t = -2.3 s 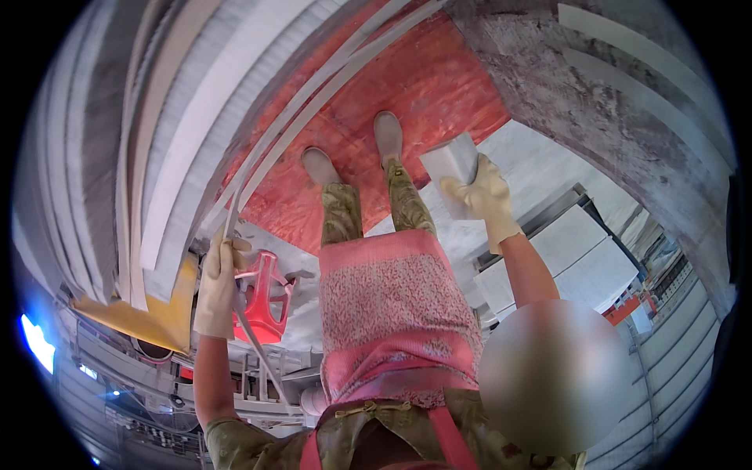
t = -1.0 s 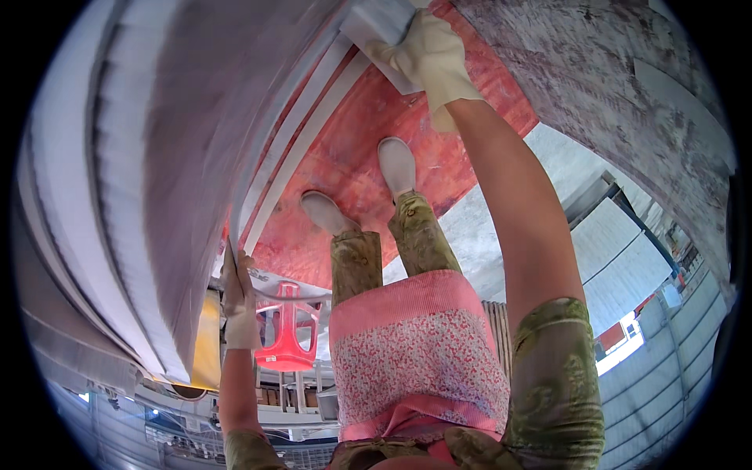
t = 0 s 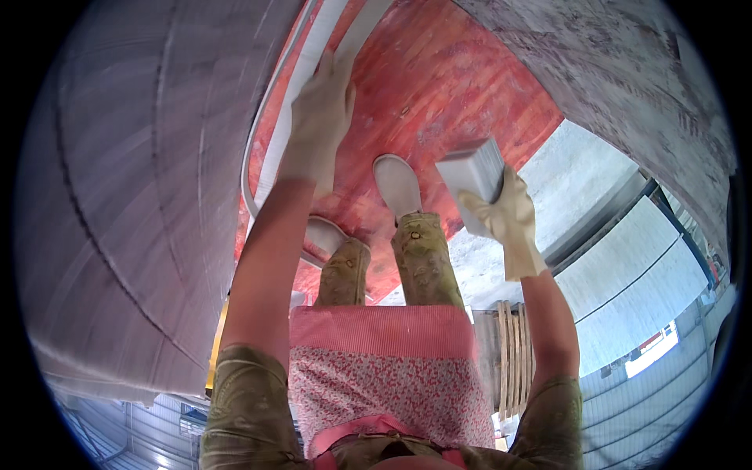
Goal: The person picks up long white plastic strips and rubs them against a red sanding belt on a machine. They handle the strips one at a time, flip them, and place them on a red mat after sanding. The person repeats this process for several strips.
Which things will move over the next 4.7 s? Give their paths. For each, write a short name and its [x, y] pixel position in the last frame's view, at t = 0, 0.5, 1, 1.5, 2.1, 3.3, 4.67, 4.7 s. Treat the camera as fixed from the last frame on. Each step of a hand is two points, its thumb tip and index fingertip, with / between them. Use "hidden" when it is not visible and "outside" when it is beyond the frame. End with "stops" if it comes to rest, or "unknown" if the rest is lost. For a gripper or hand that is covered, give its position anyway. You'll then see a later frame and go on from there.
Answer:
stack of white marble tiles: [472, 179] [477, 144] [445, 64] [422, 35] outside outside stops
long curved white strip: [246, 182] [246, 182] [243, 145] [242, 147] [242, 146] [243, 144] [241, 131] [242, 135]
left hand: [350, 88]/[351, 56] [365, 60]/[358, 46] [269, 62]/[293, 50] [273, 65]/[286, 50] [264, 67]/[274, 49] [266, 62]/[271, 45] [267, 33]/[268, 33] [269, 32]/[271, 32]
right hand: [460, 196]/[499, 174] [464, 162]/[500, 144] [431, 79]/[478, 60] [411, 54]/[453, 31] outside [401, 7]/outside outside outside

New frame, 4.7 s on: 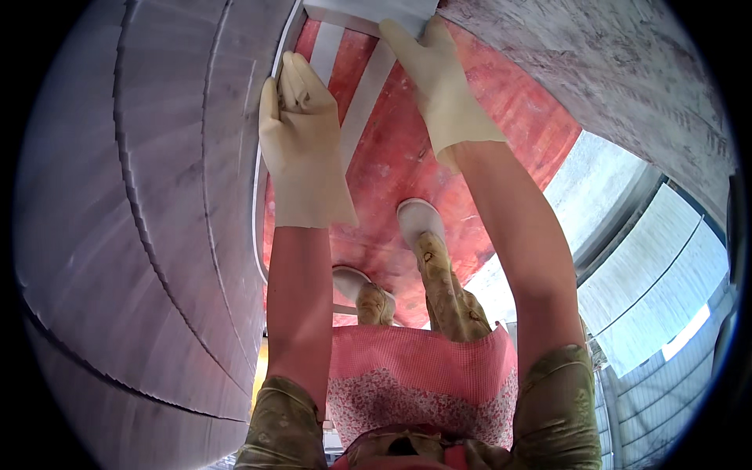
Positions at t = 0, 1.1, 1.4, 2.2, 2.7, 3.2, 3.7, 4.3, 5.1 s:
long curved white strip: [259, 194] [288, 243] stops
left hand: [268, 84]/[269, 84] [296, 182]/[326, 171] [339, 308]/[331, 294] [324, 428]/[315, 398] [308, 436]/[307, 428] [341, 454]/[333, 437] [356, 433]/[351, 415] [290, 363]/[291, 358] [313, 384]/[312, 375]
right hand: [375, 24]/[401, 10] [488, 243]/[483, 247] [462, 330]/[453, 332] [508, 356]/[498, 353] [519, 374]/[516, 369] [541, 366]/[534, 368] [490, 368]/[483, 370] [442, 359]/[442, 353] [458, 347]/[457, 337]

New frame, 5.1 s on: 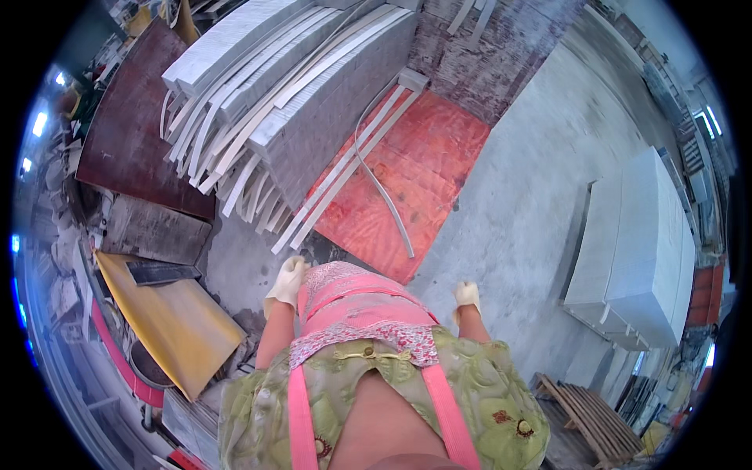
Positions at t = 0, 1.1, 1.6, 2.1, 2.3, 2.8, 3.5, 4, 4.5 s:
left hand: [303, 260]/[305, 259] [228, 333]/[235, 330] [168, 327]/[173, 323] [101, 309]/[102, 312] [104, 309]/[103, 313] [105, 315]/[105, 315] [102, 316]/[108, 312] [93, 309]/[101, 305] [100, 301]/[106, 306]
right hand: [460, 285]/[459, 287] [300, 229]/[305, 231] [216, 218]/[221, 219] [197, 202]/[204, 203] [157, 204]/[166, 206] [106, 308]/[95, 296] [100, 297]/[96, 291] [90, 291]/[94, 291] [99, 286]/[92, 281]

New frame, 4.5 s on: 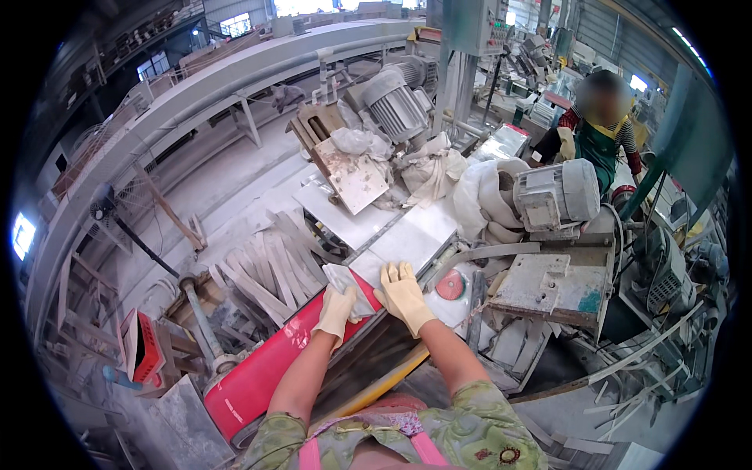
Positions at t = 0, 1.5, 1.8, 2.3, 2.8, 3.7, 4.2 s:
stack of white marble tiles: [349, 290] [359, 270] [354, 269] [361, 269] [363, 264] [357, 267] [355, 269]
left hand: [351, 288]/[344, 287] [370, 266]/[342, 261] [372, 263]/[344, 260] [373, 268]/[344, 263] [379, 267]/[343, 257] [368, 273]/[344, 262] [365, 265]/[338, 259]
right hand: [375, 287]/[384, 266] [404, 256]/[415, 234] [405, 245]/[399, 256] [416, 244]/[430, 221] [388, 261]/[388, 265] [421, 215]/[419, 224] [367, 279]/[367, 281]

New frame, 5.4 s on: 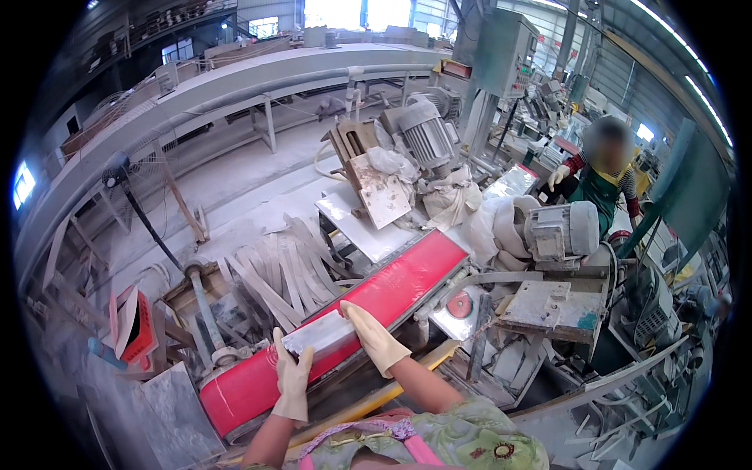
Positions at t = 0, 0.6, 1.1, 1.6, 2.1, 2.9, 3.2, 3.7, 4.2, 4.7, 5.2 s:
stack of white marble tiles: [318, 336] [315, 336] [314, 336] [316, 338] [337, 327] outside outside hidden hidden hidden hidden
left hand: [308, 349]/[274, 330] [315, 350]/[277, 308] [318, 361]/[298, 331] [323, 354]/[314, 330] [329, 344]/[329, 321] outside outside unknown
right hand: [354, 328]/[345, 304] [338, 320]/[336, 309] [325, 324]/[326, 311] [333, 324]/[335, 311] [375, 435]/[386, 422] outside unknown

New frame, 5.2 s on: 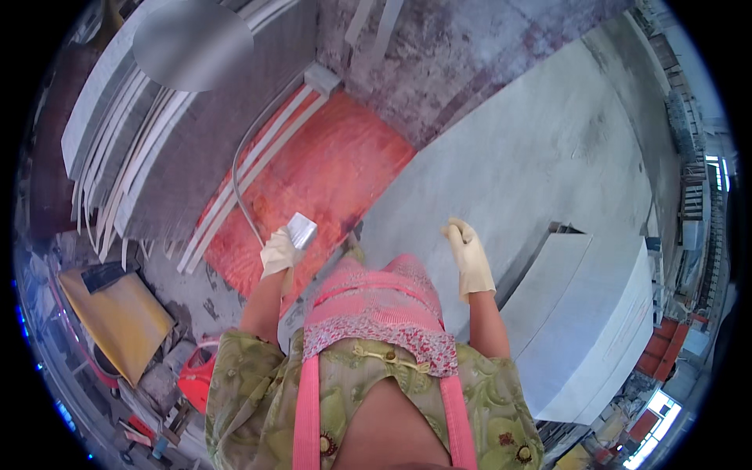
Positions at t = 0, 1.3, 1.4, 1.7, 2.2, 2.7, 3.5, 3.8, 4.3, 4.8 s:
stack of white marble tiles: [298, 231] [367, 175] [365, 178] [342, 195] [332, 189] stops
long white foam strip: hidden [476, 9] [476, 9] [476, 9] [476, 9] [476, 9] [476, 9] outside outside outside
left hand: [303, 251]/[283, 236] [355, 184]/[351, 177] [355, 189]/[352, 183] [333, 205]/[328, 195] [324, 179]/[310, 168] unknown
right hand: [452, 229]/[452, 221] [430, 152]/[429, 136] [438, 156]/[438, 143] [433, 170]/[434, 166] [424, 162]/[424, 165] [437, 106]/[433, 103] outside outside outside outside

